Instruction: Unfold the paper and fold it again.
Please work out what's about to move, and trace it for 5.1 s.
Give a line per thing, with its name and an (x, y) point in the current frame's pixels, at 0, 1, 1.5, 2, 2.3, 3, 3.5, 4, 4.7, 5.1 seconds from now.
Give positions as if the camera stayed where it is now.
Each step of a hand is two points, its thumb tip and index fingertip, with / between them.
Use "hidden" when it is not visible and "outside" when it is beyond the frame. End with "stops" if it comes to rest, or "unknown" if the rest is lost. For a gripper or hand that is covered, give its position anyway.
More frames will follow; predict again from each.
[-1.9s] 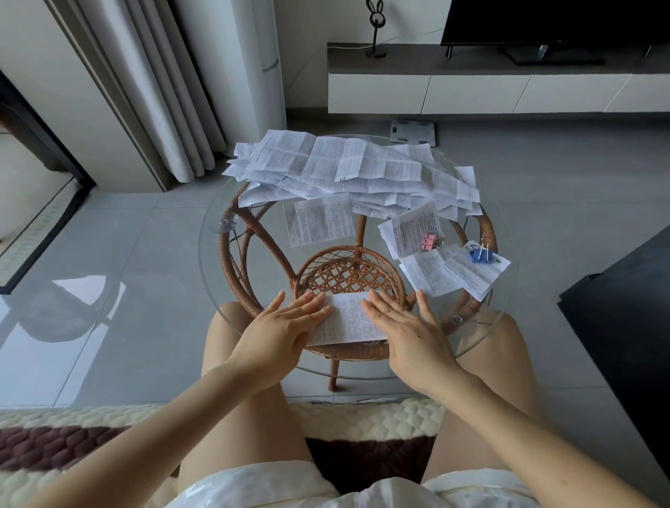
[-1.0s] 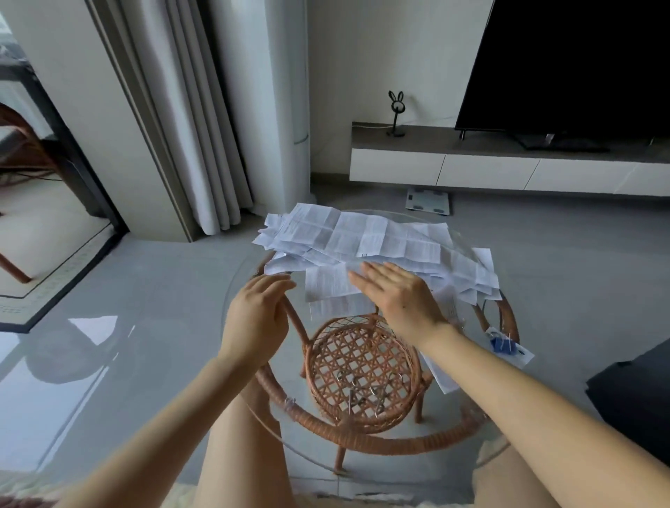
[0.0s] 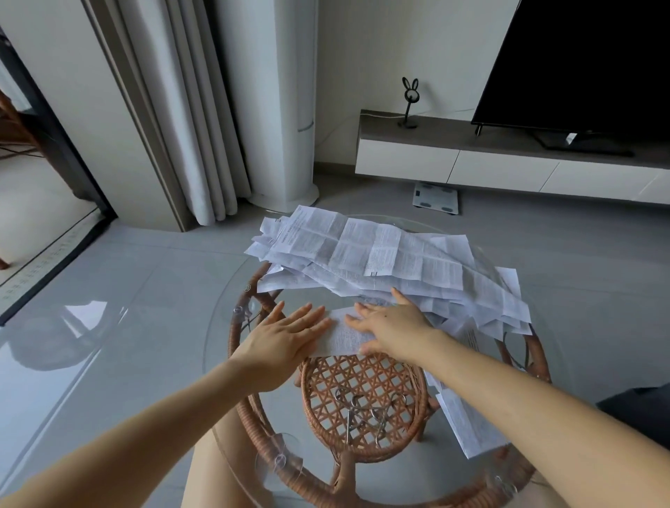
long creased printed leaflet: (366, 249) (330, 133) (327, 318) (318, 318) (347, 214) (335, 449) (358, 456) (351, 448) stops
left hand: (316, 336)/(333, 309) (273, 244)/(271, 239) (267, 300)/(275, 307) (247, 304)/(241, 307) (220, 291)/(222, 294) (301, 481)/(302, 410) (297, 472)/(303, 419) (302, 505)/(309, 491) (350, 431)/(335, 369) (340, 431)/(330, 369)
right hand: (358, 345)/(342, 312) (387, 163)/(409, 178) (350, 243)/(341, 245) (383, 270)/(392, 284) (404, 315)/(419, 323) (436, 487)/(402, 476) outside (374, 412)/(381, 422) (376, 402)/(395, 421) (363, 398)/(390, 420)

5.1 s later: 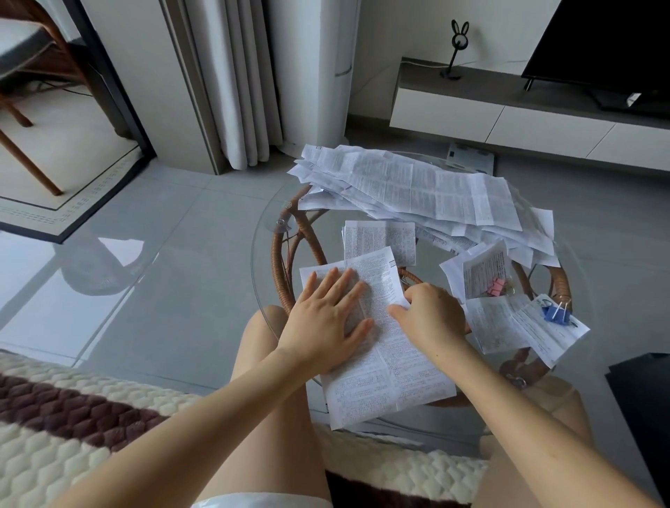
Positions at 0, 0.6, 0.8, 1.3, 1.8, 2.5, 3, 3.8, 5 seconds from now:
long creased printed leaflet: (376, 340) (376, 338) (378, 337) (368, 341) (372, 343) (386, 341) (368, 336) (354, 330) (356, 366)
left hand: (373, 317)/(364, 274) (374, 317)/(364, 273) (375, 318)/(365, 272) (379, 322)/(379, 277) (376, 324)/(378, 279) (384, 322)/(362, 288) (365, 337)/(368, 314) (366, 343)/(373, 304) (291, 334)/(269, 298)
right hand: (392, 301)/(418, 314) (395, 302)/(419, 314) (396, 300)/(418, 313) (381, 332)/(385, 315) (361, 428)/(360, 379) (423, 377)/(404, 383) (434, 342)/(404, 353) (389, 362)/(385, 325) (413, 432)/(408, 437)

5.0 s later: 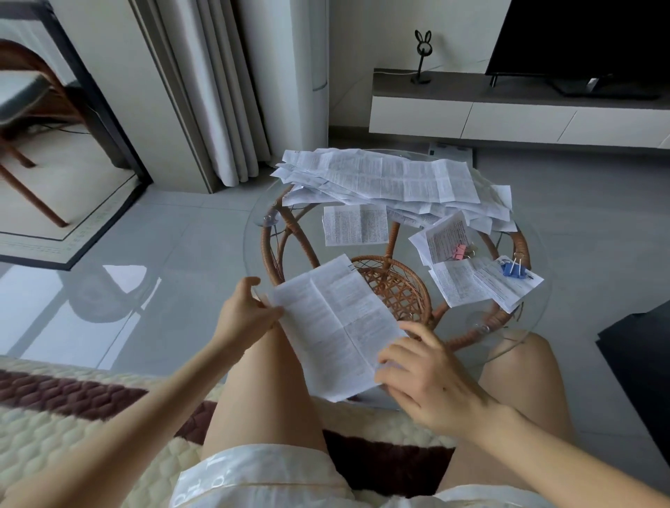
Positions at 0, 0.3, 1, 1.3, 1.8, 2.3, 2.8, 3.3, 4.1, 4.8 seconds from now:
long creased printed leaflet: (338, 327) (342, 327) (352, 306) (346, 299) (340, 280) (341, 287) (340, 286) (349, 286) (363, 317) (369, 318)
left hand: (281, 308)/(260, 281) (297, 309)/(288, 282) (334, 323)/(339, 320) (321, 332)/(333, 297) (347, 295)/(349, 300) (348, 304)/(354, 284) (359, 304)/(356, 281) (351, 303)/(353, 280) (350, 384)/(347, 338) (337, 317)/(329, 327)
right hand: (387, 371)/(384, 377) (375, 367)/(384, 372) (392, 315)/(386, 317) (374, 276)/(389, 290) (366, 258)/(372, 263) (371, 264)/(371, 260) (371, 263)/(371, 261) (375, 304)/(372, 281) (404, 379)/(383, 349) (389, 327)/(413, 344)

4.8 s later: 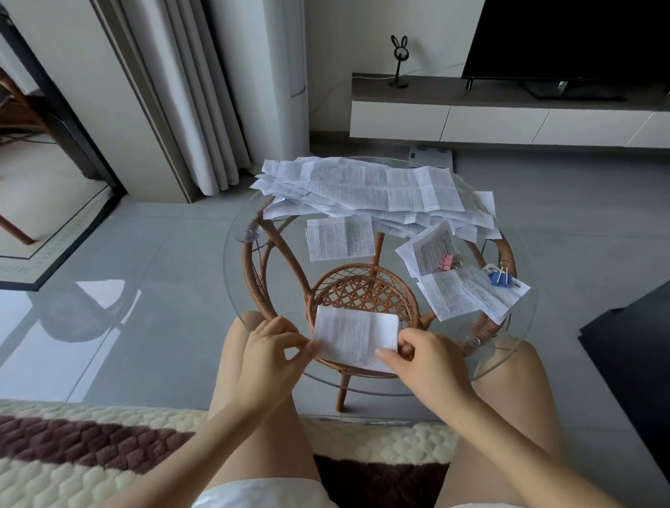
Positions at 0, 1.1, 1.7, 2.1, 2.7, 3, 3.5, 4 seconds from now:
long creased printed leaflet: (356, 337) (360, 337) (365, 341) (349, 348) (356, 346) (362, 356) (353, 321) (327, 234)
left hand: (323, 338)/(315, 349) (327, 343)/(350, 340) (318, 350)/(363, 331) (337, 344)/(361, 319) (319, 341)/(340, 320) (324, 397)/(333, 335) (324, 326)/(324, 326) (288, 230)/(308, 207)
right hand: (377, 345)/(402, 362) (391, 363)/(400, 358) (392, 354)/(398, 343) (359, 348)/(366, 313) (397, 364)/(388, 329) (396, 386)/(393, 349) (401, 306)/(395, 306) (365, 259)/(353, 241)

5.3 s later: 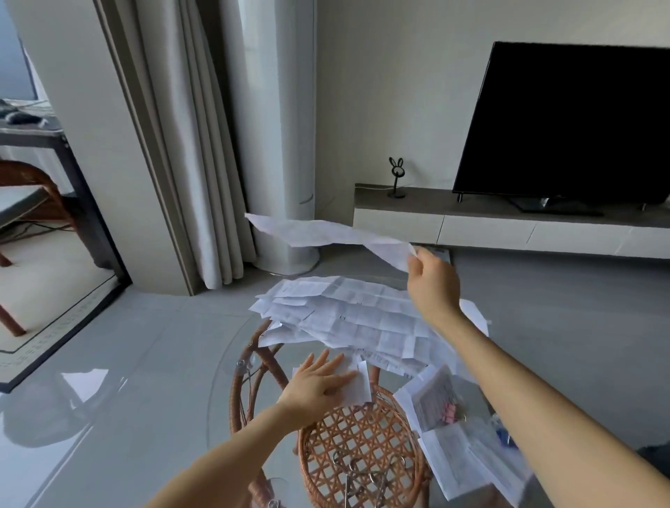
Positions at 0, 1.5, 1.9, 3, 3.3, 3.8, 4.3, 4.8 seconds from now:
long creased printed leaflet: (345, 381) hidden hidden hidden hidden hidden (323, 381) (323, 381)
long wide printed leaflet: (340, 235) (333, 456) (314, 488) (344, 490) (340, 493) (339, 467) (339, 468) outside
left hand: (342, 385)/(359, 362) (294, 375)/(289, 385) (234, 401)/(228, 387) outside outside/(341, 494) (317, 462)/(336, 425) (319, 471)/(331, 416) outside
right hand: (415, 254)/(407, 268) (399, 408)/(426, 408) (392, 452)/(391, 455) (393, 480)/(389, 470) outside/(384, 496) (413, 500)/outside (430, 495)/(422, 505) (403, 478)/(394, 466)

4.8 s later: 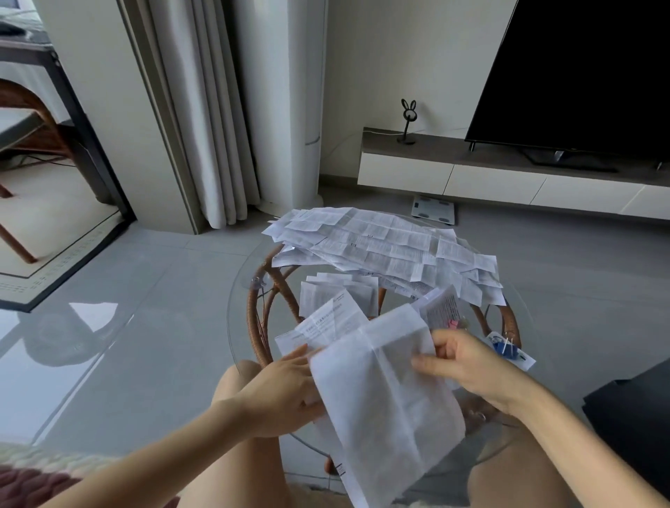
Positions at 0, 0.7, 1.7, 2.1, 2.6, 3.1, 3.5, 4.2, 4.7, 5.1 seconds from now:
long wide printed leaflet: (375, 393) (356, 396) (354, 403) (353, 404) (351, 403) (346, 395) (306, 359) (315, 361) (316, 363) (318, 365)
left hand: (333, 396)/(331, 403) (305, 354)/(293, 323) (346, 391)/(342, 358) (345, 388)/(341, 354) (344, 385)/(338, 350) (341, 383)/(328, 353) (334, 390)/(350, 368) (334, 388)/(354, 365) (317, 385)/(337, 353) (313, 386)/(333, 350)
right hand: (409, 363)/(400, 356) (353, 343)/(371, 346) (334, 319)/(361, 324) (334, 318)/(361, 323) (334, 314)/(357, 325) (343, 338)/(362, 346) (303, 319)/(320, 321) (352, 378)/(353, 362) (350, 394)/(349, 363) (352, 409)/(357, 337)

